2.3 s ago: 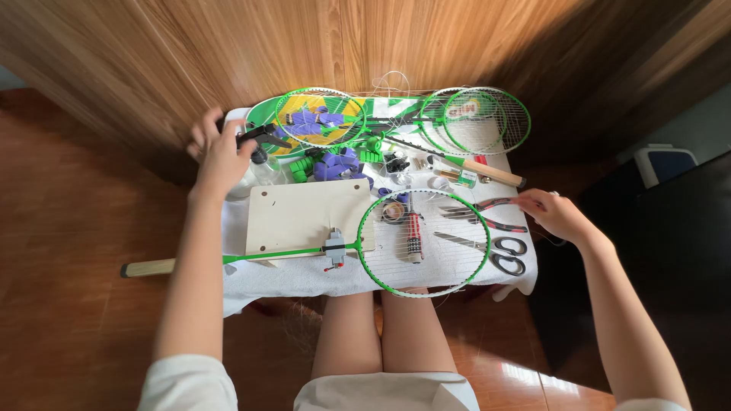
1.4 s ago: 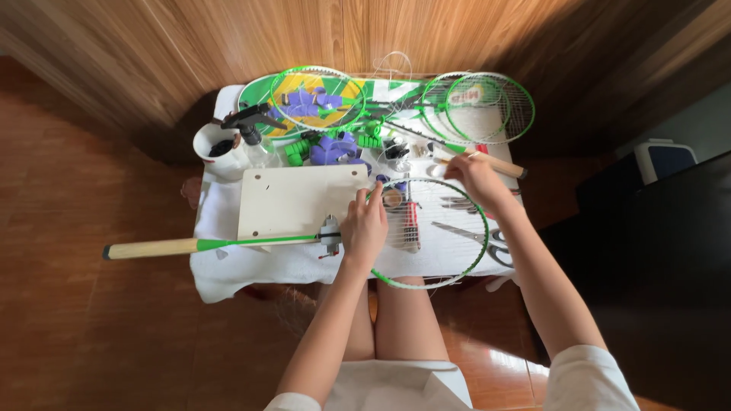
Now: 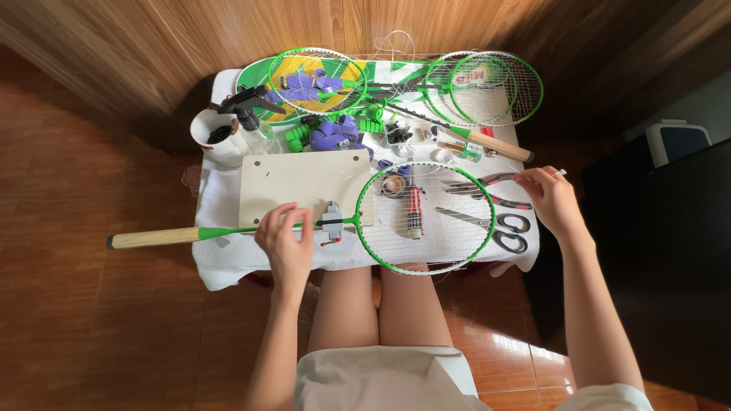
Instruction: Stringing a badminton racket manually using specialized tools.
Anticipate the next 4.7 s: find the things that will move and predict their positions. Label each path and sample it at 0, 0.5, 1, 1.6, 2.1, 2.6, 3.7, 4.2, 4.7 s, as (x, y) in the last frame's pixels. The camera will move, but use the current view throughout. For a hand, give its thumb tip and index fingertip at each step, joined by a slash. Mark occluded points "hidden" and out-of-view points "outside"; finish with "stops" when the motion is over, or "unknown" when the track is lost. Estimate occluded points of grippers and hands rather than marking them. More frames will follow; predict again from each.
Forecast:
thin white racket string: (512, 177) (493, 168) (495, 174) (372, 162) (326, 133) (199, 187) (229, 133) (127, 197) (130, 230)
left hand: (314, 219)/(309, 216) (305, 217)/(301, 216) (316, 213)/(311, 208) (364, 154)/(369, 155) (322, 130)/(323, 128) (178, 197)/(183, 196) (270, 141)/(276, 141) (82, 222)/(93, 223) (91, 255)/(91, 255)
right hand: (518, 181)/(518, 177) (500, 170)/(495, 165) (495, 177)/(502, 153) (493, 223)/(515, 205) (476, 228)/(489, 211) (478, 229)/(492, 210) (477, 231)/(495, 210) (477, 234)/(496, 213) (480, 236)/(497, 216)

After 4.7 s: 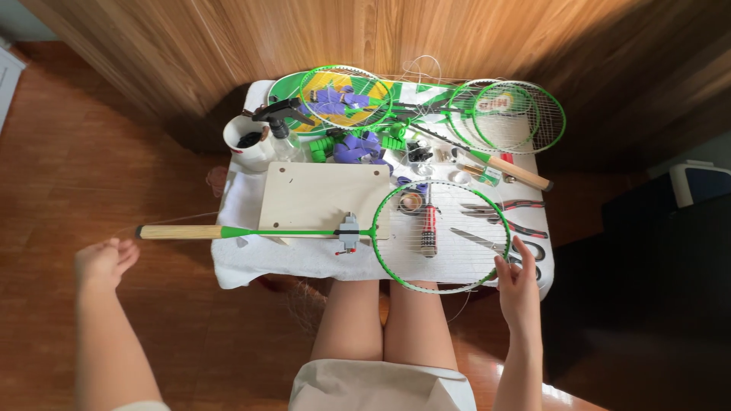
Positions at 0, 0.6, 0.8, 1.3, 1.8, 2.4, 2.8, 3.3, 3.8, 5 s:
thin white racket string: (154, 223) (162, 151) (162, 124) (167, 178) (462, 177) (557, 181) (616, 171) (455, 173) (580, 194) (543, 190)
left hand: (117, 243)/(117, 243) (120, 154)/(124, 152) (92, 120)/(99, 115) (219, 269)/(196, 266) (377, 227)/(379, 210) (380, 211)/(387, 187) (380, 211)/(388, 187) (377, 214)/(384, 188) (378, 210)/(383, 190) (377, 210)/(380, 194)
right hand: (496, 259)/(515, 240) (496, 260)/(513, 242) (496, 262)/(512, 243) (506, 263)/(514, 246) (464, 181)/(459, 174) (585, 182)/(575, 181) (669, 208)/(675, 209) (459, 179)/(453, 174) (631, 203)/(606, 194) (555, 188)/(547, 186)

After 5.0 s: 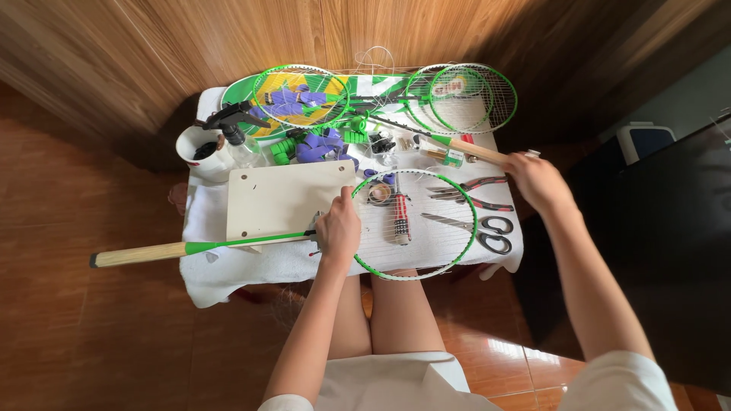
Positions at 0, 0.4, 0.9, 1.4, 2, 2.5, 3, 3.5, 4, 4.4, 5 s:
thin white racket string: (500, 169) (552, 179) (430, 170) (489, 122) (494, 164) (531, 273) (459, 260) (457, 258) (456, 261) (408, 263) (407, 260)
left hand: (347, 207)/(348, 191) (347, 207)/(348, 190) (347, 207)/(349, 190) (347, 206)/(348, 190) (346, 206)/(359, 174) (360, 251)/(361, 246) (394, 273)/(385, 272) (391, 256)/(390, 271) (390, 254)/(391, 274) (392, 256)/(393, 274) (395, 262)/(391, 265)
right hand: (513, 167)/(506, 166) (601, 179)/(606, 184) (432, 169)/(428, 172) (438, 143)/(435, 152) (481, 165)/(471, 162) (547, 270)/(547, 254) (466, 269)/(462, 256) (459, 260)/(458, 248) (461, 259)/(478, 239) (429, 273)/(425, 257) (421, 287)/(424, 259)

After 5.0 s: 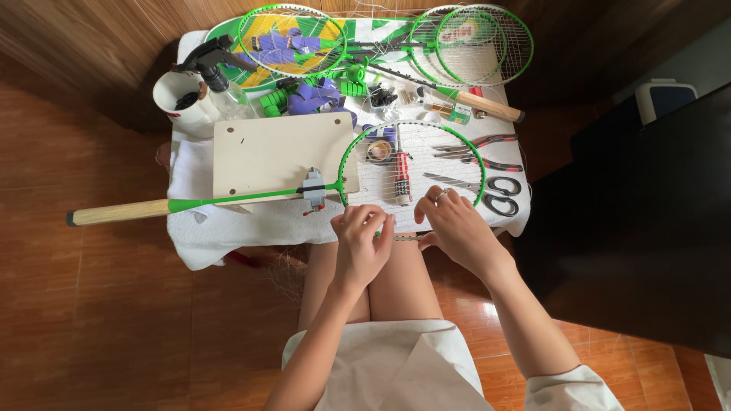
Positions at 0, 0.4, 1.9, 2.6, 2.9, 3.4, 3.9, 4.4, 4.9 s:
thin white racket string: (404, 220) (404, 211) (410, 209) (402, 204) (405, 204) (394, 190) (391, 190) (400, 201) (401, 201)
left hand: (391, 218)/(387, 221) (398, 202)/(399, 222) (392, 206)/(402, 227) (387, 201)/(394, 208) (396, 202)/(397, 218) (378, 186)/(393, 219) (377, 185)/(390, 220) (376, 195)/(395, 220) (387, 196)/(397, 212)
right hand: (419, 244)/(422, 215) (416, 242)/(416, 211) (431, 211)/(425, 205) (415, 210)/(416, 205) (423, 212)/(421, 204) (469, 154)/(483, 141) (464, 156)/(482, 142) (412, 209)/(413, 206) (413, 208)/(415, 202)

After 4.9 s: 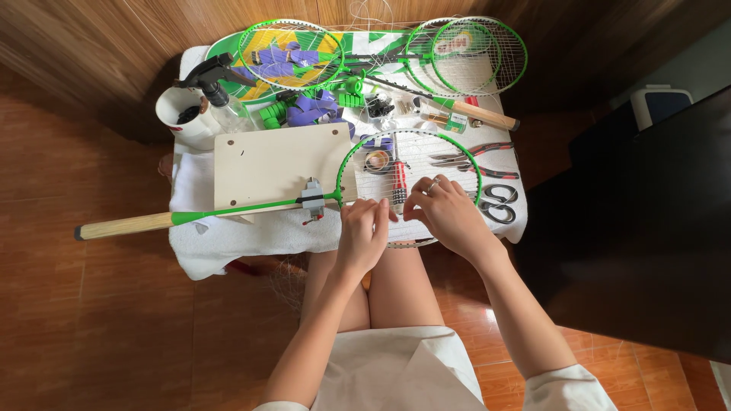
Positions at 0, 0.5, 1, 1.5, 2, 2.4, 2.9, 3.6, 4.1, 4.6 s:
thin white racket string: (397, 208) (395, 195) (391, 199) (399, 204) (401, 201) (394, 196) (386, 201) (396, 204) (388, 198) (387, 184)
left hand: (384, 203)/(394, 218) (386, 194)/(383, 230) (380, 198)/(379, 234) (382, 198)/(386, 233) (387, 202)/(392, 212) (391, 197)/(382, 229) (372, 200)/(370, 232) (375, 205)/(376, 233) (356, 203)/(370, 207) (377, 183)/(371, 217)
right hand: (410, 214)/(411, 208) (473, 161)/(479, 148) (470, 163)/(481, 146) (419, 213)/(419, 206) (424, 210)/(420, 206) (454, 180)/(457, 164) (476, 164)/(497, 151) (418, 200)/(414, 193) (415, 201)/(407, 198) (419, 202)/(418, 197)

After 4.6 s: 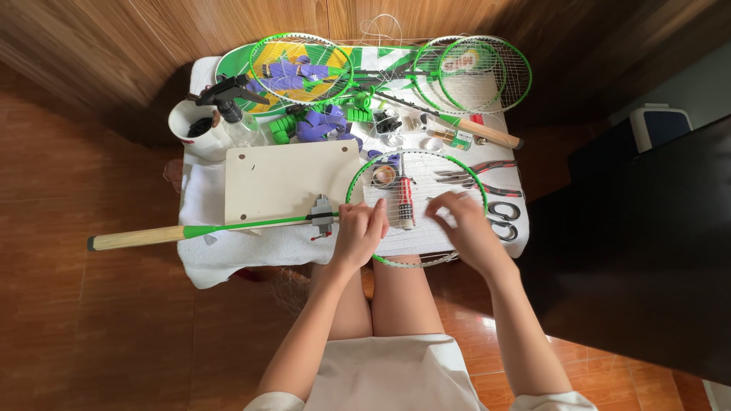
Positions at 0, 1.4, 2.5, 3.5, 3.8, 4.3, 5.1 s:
thin white racket string: (394, 205) (395, 212) (378, 196) (374, 207) (396, 211) (397, 209) (403, 195)
left hand: (385, 205)/(378, 237) (361, 203)/(381, 241) (364, 191)/(372, 232) (358, 205)/(359, 240) (356, 204)/(369, 241) (366, 203)/(387, 214) (356, 189)/(371, 231)
right hand: (426, 224)/(425, 219) (418, 224)/(417, 215) (473, 186)/(482, 172) (461, 190)/(483, 172) (424, 217)/(420, 214) (416, 216)/(414, 213) (481, 188)/(469, 192)

